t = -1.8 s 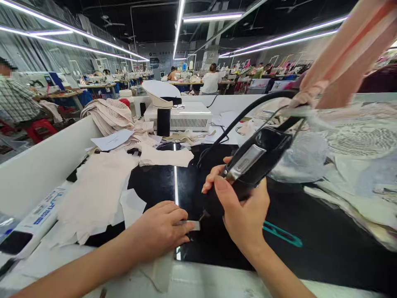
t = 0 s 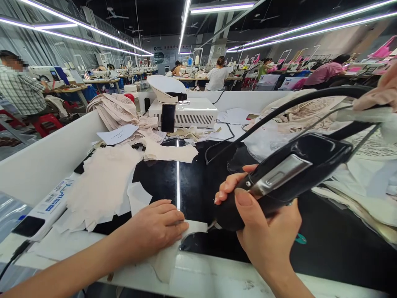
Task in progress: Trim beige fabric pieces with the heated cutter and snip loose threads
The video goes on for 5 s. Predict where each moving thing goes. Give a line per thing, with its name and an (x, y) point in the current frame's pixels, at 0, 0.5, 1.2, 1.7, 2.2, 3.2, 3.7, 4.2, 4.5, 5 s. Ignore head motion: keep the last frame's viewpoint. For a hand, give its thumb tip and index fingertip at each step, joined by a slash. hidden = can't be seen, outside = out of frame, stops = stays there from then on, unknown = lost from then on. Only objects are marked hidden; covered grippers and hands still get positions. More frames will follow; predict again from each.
black heated cutter: (279, 179) (280, 178) (269, 169) (262, 170) (270, 174) (279, 181) (282, 189) (290, 199) (292, 202) (290, 204)
beige fabric piece: (166, 238) (170, 238) (171, 242) (171, 242) (168, 240) (168, 241) (166, 234) (167, 230) (166, 229) (163, 220)
left hand: (184, 230)/(188, 227) (183, 227)/(186, 222) (184, 229)/(186, 226) (184, 228)/(186, 226) (181, 228)/(184, 224) (180, 228)/(183, 225) (165, 230)/(183, 221) (166, 230)/(179, 232) (167, 228)/(178, 227) (192, 265)/(190, 231)
right hand: (230, 182)/(245, 169) (231, 180)/(245, 169) (223, 172)/(239, 164) (222, 173)/(236, 165) (225, 175)/(240, 166) (226, 183)/(241, 172) (227, 189)/(243, 178) (227, 195)/(246, 183) (228, 198)/(249, 186) (225, 201)/(248, 188)

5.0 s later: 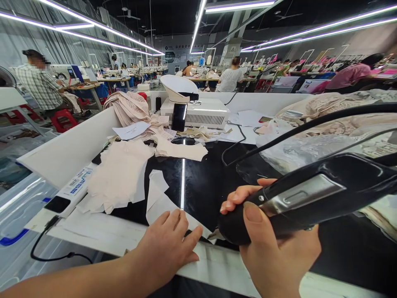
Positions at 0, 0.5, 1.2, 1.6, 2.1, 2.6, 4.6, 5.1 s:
black heated cutter: (304, 199) (282, 174) (256, 166) (260, 172) (265, 180) (264, 181) (246, 165) hidden
beige fabric piece: (172, 213) (170, 210) (170, 209) (173, 210) (173, 212) (173, 213) (173, 210) (179, 200)
left hand: (198, 257)/(198, 225) (199, 263)/(199, 227) (198, 262)/(197, 228) (193, 258)/(194, 231) (189, 252)/(193, 228) (190, 264)/(192, 232) (190, 264)/(192, 229) (171, 213)/(175, 213)
right hand: (239, 193)/(261, 184) (232, 173)/(248, 166) (218, 169)/(232, 162) (216, 174)/(233, 167) (216, 179)/(236, 171) (216, 180)/(236, 172) (207, 166)/(224, 161) unknown

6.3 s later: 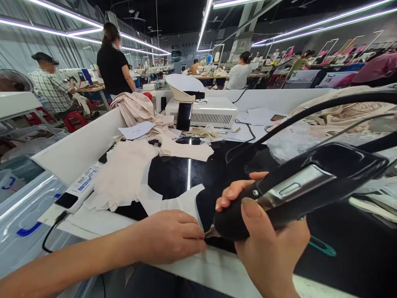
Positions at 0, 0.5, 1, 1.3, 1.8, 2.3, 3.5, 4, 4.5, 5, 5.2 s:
black heated cutter: (295, 190) (298, 192) (299, 195) (297, 195) (275, 177) (277, 176) (274, 185) (272, 185) (274, 177) (270, 179) (269, 178)
beige fabric piece: (177, 209) (178, 206) (178, 205) (179, 204) (175, 203) (177, 206) (179, 236) (179, 240) (180, 246) (180, 254) (172, 248)
left hand: (201, 244)/(202, 246) (196, 234)/(201, 236) (197, 234)/(201, 234) (195, 236)/(201, 235) (189, 232)/(197, 232) (190, 235)/(200, 235) (190, 240)/(196, 231) (189, 239)/(197, 233) (190, 245)/(199, 236) (196, 242)/(198, 229) (193, 218)/(198, 218)
right hand: (239, 190)/(253, 178) (240, 191)/(253, 177) (241, 191)/(253, 179) (241, 190)/(254, 180) (227, 173)/(245, 164) (228, 173)/(246, 164) (228, 181)/(244, 173) (228, 177)/(246, 168) (224, 173)/(242, 165) (223, 174)/(240, 168) (224, 176)/(237, 167)

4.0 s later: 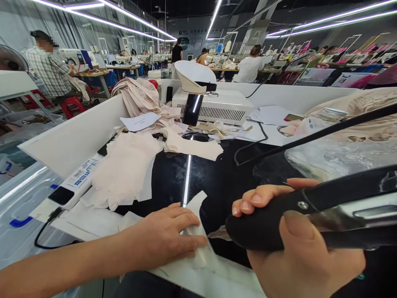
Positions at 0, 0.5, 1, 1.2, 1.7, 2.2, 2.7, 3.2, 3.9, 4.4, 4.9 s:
black heated cutter: (341, 215) (340, 202) (337, 205) (334, 204) (336, 207) (334, 206) (335, 198) (327, 186) (305, 169) (337, 163) (383, 154)
beige fabric piece: (185, 248) (186, 255) (187, 268) (177, 258) (176, 255) (174, 256) (174, 258) (176, 259) (179, 260) (177, 245) (176, 235)
left hand: (196, 249)/(205, 242) (197, 255)/(207, 245) (206, 256)/(207, 239) (202, 226)/(206, 225) (192, 224)/(198, 224) (191, 239)/(199, 228) (191, 241)/(199, 231) (195, 245)/(203, 233) (197, 247)/(204, 235) (191, 202)/(201, 199) (185, 196)/(185, 202)
right hand: (270, 196)/(290, 183) (259, 187)/(282, 178) (263, 191)/(279, 181) (262, 193)/(275, 180) (262, 195)/(277, 181) (261, 193)/(277, 182) (259, 184)/(278, 175) (252, 178)/(278, 169) (244, 168)/(266, 160) (261, 168)/(283, 164) (255, 216)/(250, 206)

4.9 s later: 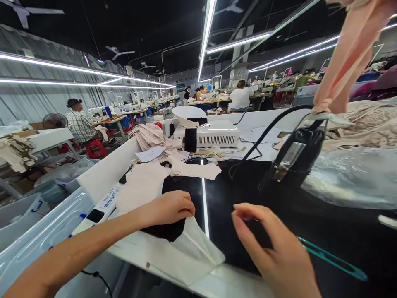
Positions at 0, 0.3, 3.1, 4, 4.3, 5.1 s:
beige fabric piece: (186, 252) (183, 243) (190, 235) (186, 229) (186, 229) (194, 166)
left hand: (191, 213)/(192, 219) (190, 211)/(194, 213) (166, 192)/(163, 193) (187, 199)/(180, 214) (187, 201)/(180, 214) (180, 156)/(180, 157)
right hand: (234, 214)/(235, 209) (195, 220)/(193, 211) (185, 196)/(188, 202) (178, 226)/(179, 231) (180, 231)/(178, 225) (205, 166)/(203, 165)

